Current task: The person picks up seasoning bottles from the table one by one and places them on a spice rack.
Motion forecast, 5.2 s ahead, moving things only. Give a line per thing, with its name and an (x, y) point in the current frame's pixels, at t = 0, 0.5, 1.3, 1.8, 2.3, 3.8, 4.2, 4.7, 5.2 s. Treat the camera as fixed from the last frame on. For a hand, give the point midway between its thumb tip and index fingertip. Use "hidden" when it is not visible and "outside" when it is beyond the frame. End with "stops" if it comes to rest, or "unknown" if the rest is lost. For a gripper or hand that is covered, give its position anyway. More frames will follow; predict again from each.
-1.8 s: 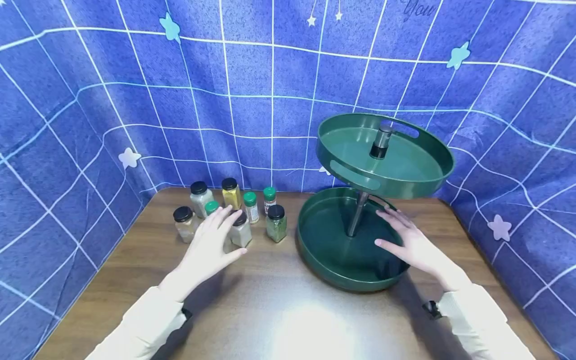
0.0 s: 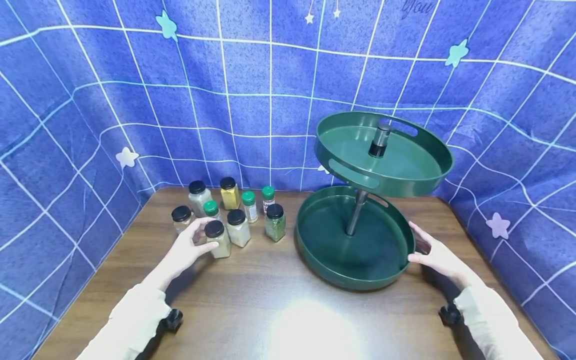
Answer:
black-lidded jar of beige powder: (218, 240) (217, 240) (217, 221) (219, 212) (231, 200) (299, 181) (306, 183) (314, 192) (315, 198)
left hand: (210, 231) (210, 231) (210, 211) (214, 200) (227, 189) (295, 171) (301, 174) (312, 182) (312, 189)

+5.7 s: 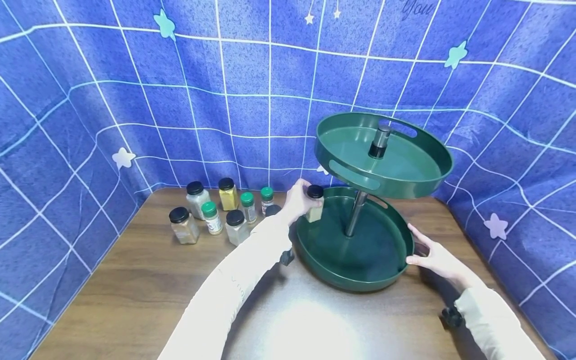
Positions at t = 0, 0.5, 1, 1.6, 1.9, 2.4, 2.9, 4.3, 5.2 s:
left hand: (310, 196) (309, 198) (308, 199) (307, 192) (304, 189) (296, 185) (284, 190) (229, 218) (230, 222)

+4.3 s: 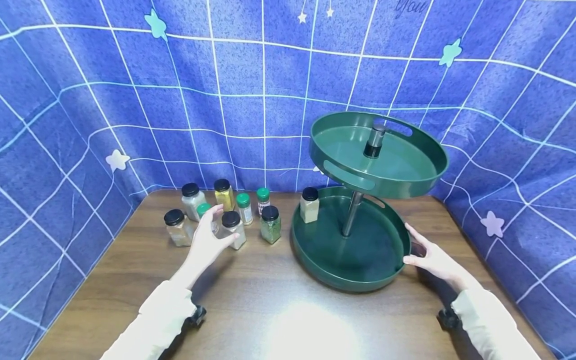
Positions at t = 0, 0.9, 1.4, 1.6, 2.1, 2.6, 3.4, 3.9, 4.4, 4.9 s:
black-lidded jar of white powder: (234, 230) (234, 230) (234, 229) (234, 229) (234, 229) (233, 229) (236, 220) (237, 208) (244, 198) (259, 194)
left hand: (224, 220) (226, 223) (226, 224) (225, 224) (226, 223) (226, 223) (226, 212) (229, 199) (237, 188) (254, 183)

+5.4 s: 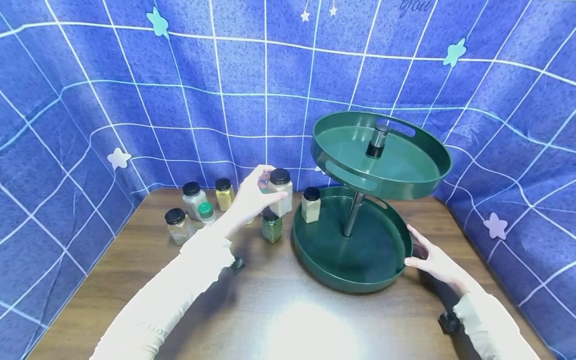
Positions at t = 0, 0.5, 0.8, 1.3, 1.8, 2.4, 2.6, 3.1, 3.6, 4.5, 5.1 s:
black-lidded jar of white powder: (281, 193) (295, 196) (302, 200) (308, 207) (309, 213) (307, 216) stops
left hand: (275, 182) (289, 185) (295, 190) (301, 199) (303, 205) (302, 208) (302, 209) (302, 211) (302, 213) (302, 209) (297, 199)

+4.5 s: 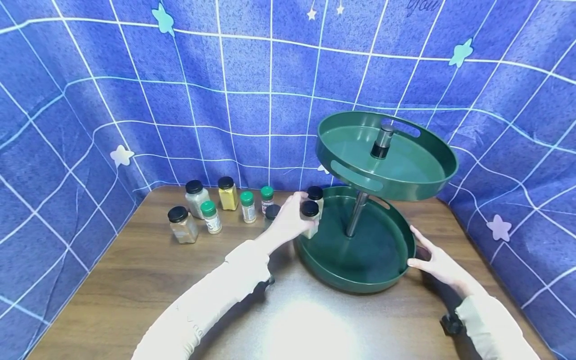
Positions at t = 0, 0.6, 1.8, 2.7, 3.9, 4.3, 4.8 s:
left hand: (305, 209) (301, 199) (266, 208) stops

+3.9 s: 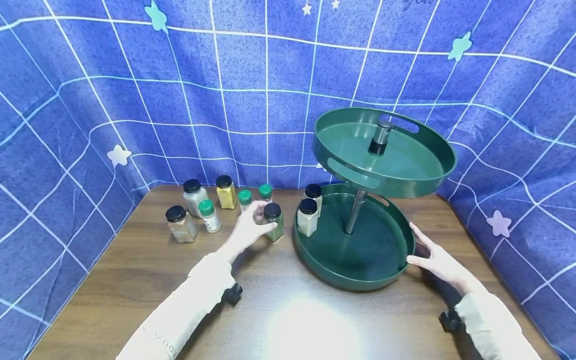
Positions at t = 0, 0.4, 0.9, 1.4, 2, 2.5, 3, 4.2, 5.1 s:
black-lidded jar of green herbs: (273, 222) (273, 222) (272, 219) (273, 216) (276, 211) (283, 208) (296, 207) (308, 221) (312, 229)
left hand: (267, 215) (266, 214) (266, 211) (267, 206) (270, 202) (276, 200) (289, 198) (303, 213) (306, 220)

